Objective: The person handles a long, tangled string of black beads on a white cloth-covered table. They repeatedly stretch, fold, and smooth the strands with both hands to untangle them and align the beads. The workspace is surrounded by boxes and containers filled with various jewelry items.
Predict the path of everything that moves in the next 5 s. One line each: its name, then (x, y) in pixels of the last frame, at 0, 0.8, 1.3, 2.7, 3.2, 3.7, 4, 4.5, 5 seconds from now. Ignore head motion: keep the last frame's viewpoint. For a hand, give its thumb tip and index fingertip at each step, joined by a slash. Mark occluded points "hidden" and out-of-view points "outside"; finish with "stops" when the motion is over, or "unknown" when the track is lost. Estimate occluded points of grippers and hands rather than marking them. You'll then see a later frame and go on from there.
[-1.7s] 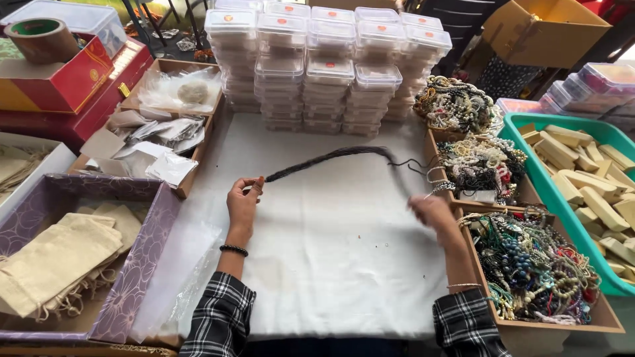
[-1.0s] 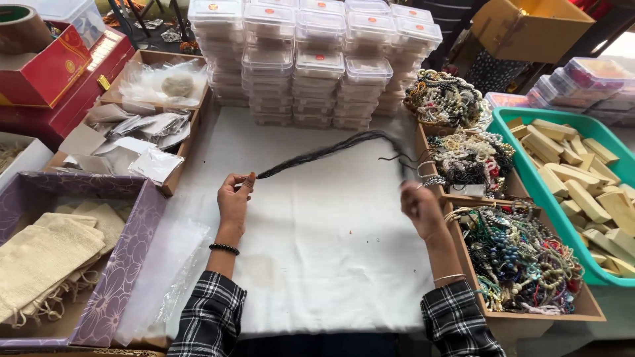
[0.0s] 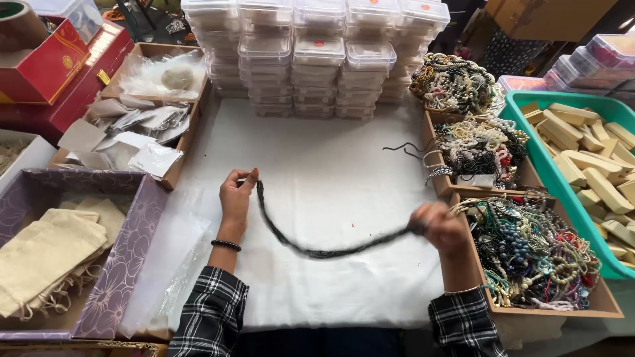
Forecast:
black multi-strand bead necklace: (319, 254) (332, 161) (325, 173) (331, 184) (333, 199) (318, 183) (318, 182) (330, 185) (326, 192)
left hand: (253, 169)/(252, 178) (248, 165)/(248, 172) (251, 167)/(246, 177) (247, 166)/(241, 171) (237, 167)/(230, 172) (240, 173)/(234, 177) (230, 169)/(227, 174) (231, 165)/(226, 168) (235, 166)/(230, 171)
right hand: (418, 236)/(420, 246) (429, 181)/(421, 186) (407, 196)/(407, 205) (420, 187)/(417, 189) (438, 179)/(428, 186) (386, 204)/(389, 201) (404, 188)/(408, 188) (432, 178)/(432, 175) (422, 180)/(424, 175)

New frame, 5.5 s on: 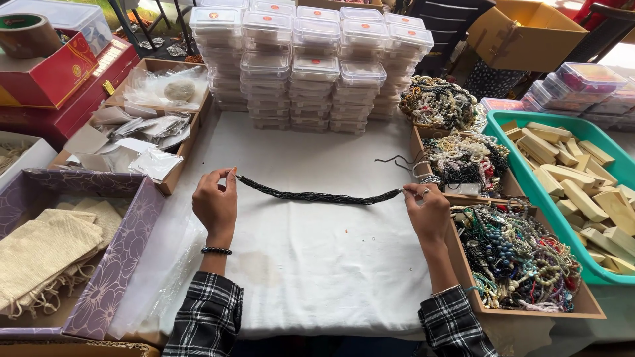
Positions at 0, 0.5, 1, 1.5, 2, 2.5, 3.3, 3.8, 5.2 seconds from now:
black multi-strand bead necklace: (319, 197) (317, 198) (317, 198) (317, 197) (317, 199) (318, 197) (305, 195) (306, 205) (304, 215)
left hand: (233, 169)/(229, 174) (233, 170)/(229, 174) (232, 170)/(230, 175) (234, 170)/(231, 174) (237, 172)/(233, 176) (221, 167)/(216, 170) (270, 201)/(267, 186) (256, 199)/(261, 199) (295, 213)/(287, 214)
right hand: (406, 190)/(407, 186) (401, 191)/(403, 188) (398, 189)/(404, 192) (398, 189)/(403, 191) (397, 190)/(402, 192) (421, 183)/(423, 181) (384, 212)/(390, 202) (395, 212)/(395, 210) (374, 215)/(373, 210)

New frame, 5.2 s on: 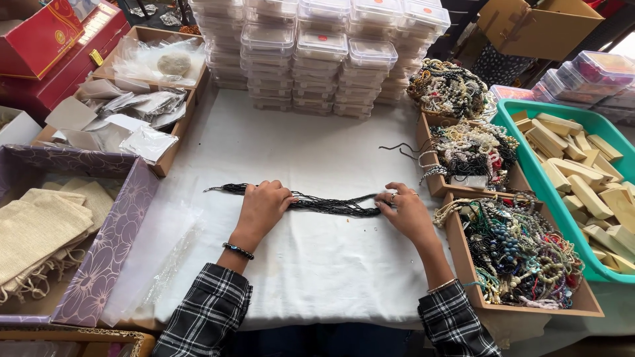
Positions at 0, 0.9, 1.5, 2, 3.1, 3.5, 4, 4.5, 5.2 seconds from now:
black multi-strand bead necklace: (306, 202) (297, 199) (294, 202) (315, 195) (330, 192) (344, 192) (340, 194) (332, 182) (332, 170)
left hand: (296, 200)/(288, 200) (341, 225)/(344, 205) (348, 230)/(352, 212) (313, 193)/(316, 183) (295, 192)/(299, 179) (283, 197)/(274, 188) (278, 201)/(276, 192) (255, 168)/(248, 170) (230, 151)/(225, 156)
right hand: (378, 204)/(376, 199) (371, 219)/(373, 211) (363, 220)/(357, 218) (391, 209)/(377, 192) (413, 188)/(418, 174) (434, 175)/(439, 168) (406, 187)/(405, 170) (406, 189)/(402, 172) (435, 172)/(425, 174)

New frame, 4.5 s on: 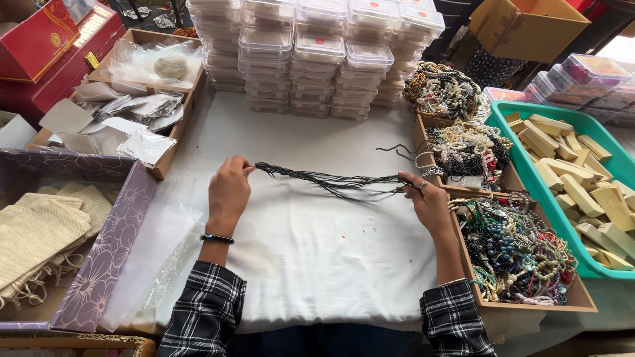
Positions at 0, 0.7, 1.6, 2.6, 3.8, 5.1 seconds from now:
left hand: (255, 167)/(248, 170) (230, 151)/(225, 156) (230, 157)/(234, 158) (242, 185)/(239, 176) (235, 164)/(228, 164) (237, 156)/(230, 154)
right hand: (405, 187)/(401, 171) (434, 171)/(424, 173) (413, 177)/(411, 172) (403, 202)/(408, 191) (418, 184)/(415, 178) (427, 176)/(428, 169)

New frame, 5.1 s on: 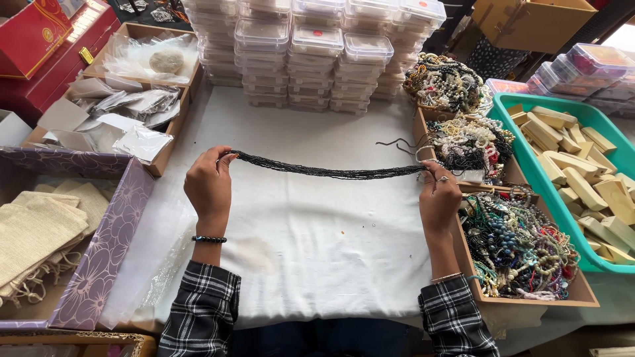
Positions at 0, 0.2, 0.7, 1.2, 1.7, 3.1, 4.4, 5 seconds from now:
black multi-strand bead necklace: (326, 173) (322, 183) (324, 185) (320, 186) stops
left hand: (234, 151)/(227, 150) (231, 152)/(227, 149) (243, 180)/(252, 167) (303, 199)/(304, 178) (315, 209)/(315, 192) (327, 219)/(325, 209) (327, 235)/(327, 226) (323, 226)/(323, 222)
right hand: (426, 170)/(427, 163) (420, 172)/(418, 166) (407, 191)/(397, 173) (382, 202)/(363, 184) (372, 209)/(359, 205) (340, 226)/(335, 207) (339, 229)/(339, 222) (341, 224)/(339, 219)

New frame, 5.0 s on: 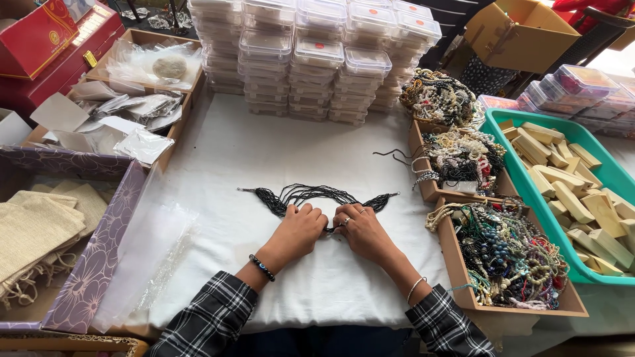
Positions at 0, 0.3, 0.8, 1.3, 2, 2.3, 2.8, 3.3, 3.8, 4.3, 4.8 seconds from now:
black multi-strand bead necklace: (319, 195) (320, 195) (322, 197) (333, 200) (330, 225) (332, 237) (328, 198) (325, 198) (328, 204) (322, 202) (322, 185)
left hand: (320, 231)/(320, 227) (314, 230)/(320, 224) (313, 219)/(319, 208) (298, 184)/(300, 182) (301, 195)/(296, 194) (305, 223)/(303, 226) (285, 199)/(279, 187) (287, 204)/(282, 202) (284, 197)/(279, 195) (265, 175)/(261, 173) (226, 155)/(223, 155)
right hand: (338, 230)/(336, 225) (335, 234)/(335, 222) (351, 216)/(348, 210) (393, 202)/(386, 204) (386, 197)/(380, 196) (389, 213)/(382, 214) (383, 202)/(376, 186) (353, 213)/(349, 198) (362, 208)/(360, 200) (382, 190)/(381, 188) (420, 178)/(419, 177)

